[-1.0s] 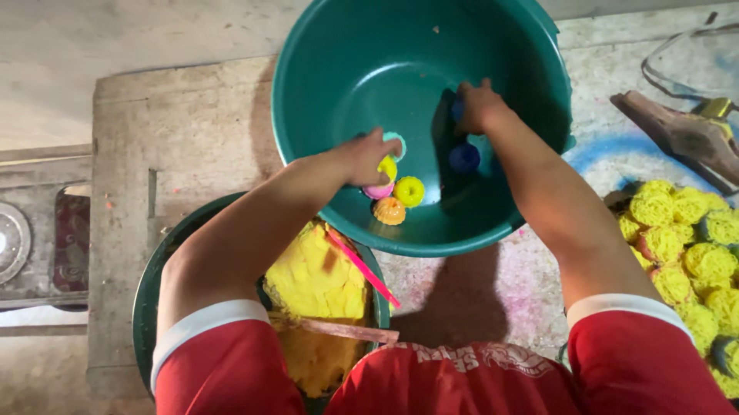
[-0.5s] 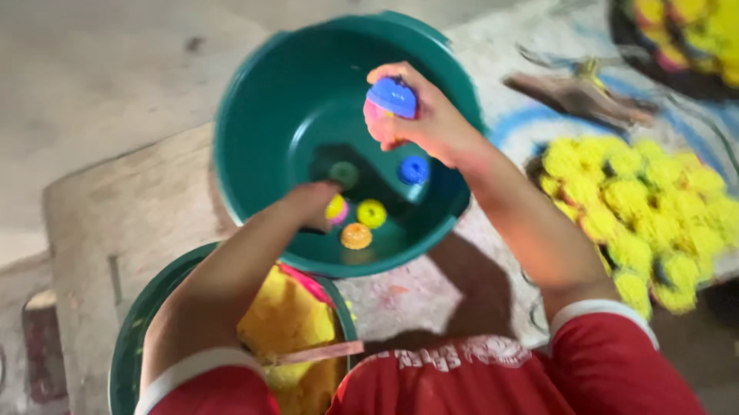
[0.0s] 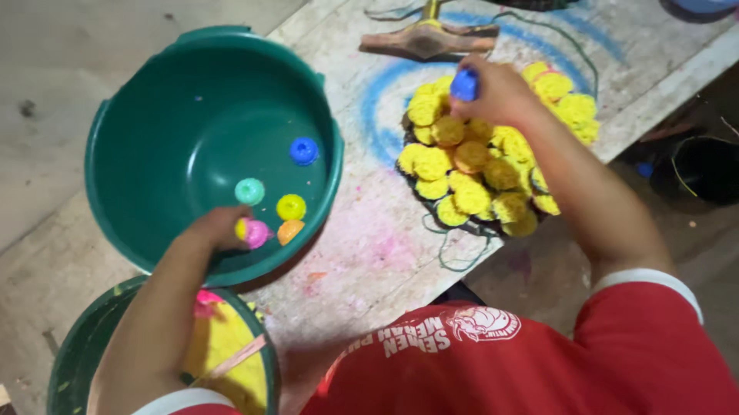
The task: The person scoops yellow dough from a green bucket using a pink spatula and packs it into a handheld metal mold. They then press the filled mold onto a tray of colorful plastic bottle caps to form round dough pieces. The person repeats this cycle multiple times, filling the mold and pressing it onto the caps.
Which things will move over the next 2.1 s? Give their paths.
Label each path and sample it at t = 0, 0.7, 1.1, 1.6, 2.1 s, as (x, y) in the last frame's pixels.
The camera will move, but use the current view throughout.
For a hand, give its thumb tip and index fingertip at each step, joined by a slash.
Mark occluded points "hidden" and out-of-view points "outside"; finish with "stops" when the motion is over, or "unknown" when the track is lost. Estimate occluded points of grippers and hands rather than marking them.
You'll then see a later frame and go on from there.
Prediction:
blue plastic mold: (464, 85) (518, 118) (540, 100) (539, 106) (539, 106)
light pink plastic mold: (320, 123) (491, 104) stops
hot pink plastic mold: hidden (482, 180) (477, 163) (555, 123) (544, 176)
yellow plastic mold: (241, 229) (463, 188) (463, 179) (483, 171) (461, 184)
left hand: (248, 248)/(252, 219) (497, 202)/(471, 160) (488, 180)/(465, 153) (515, 173)/(481, 119) (469, 203)/(462, 161)
right hand: (452, 110)/(460, 68) (505, 141)/(524, 99) (544, 81)/(544, 81) (550, 115)/(544, 107) (576, 145)/(574, 129)

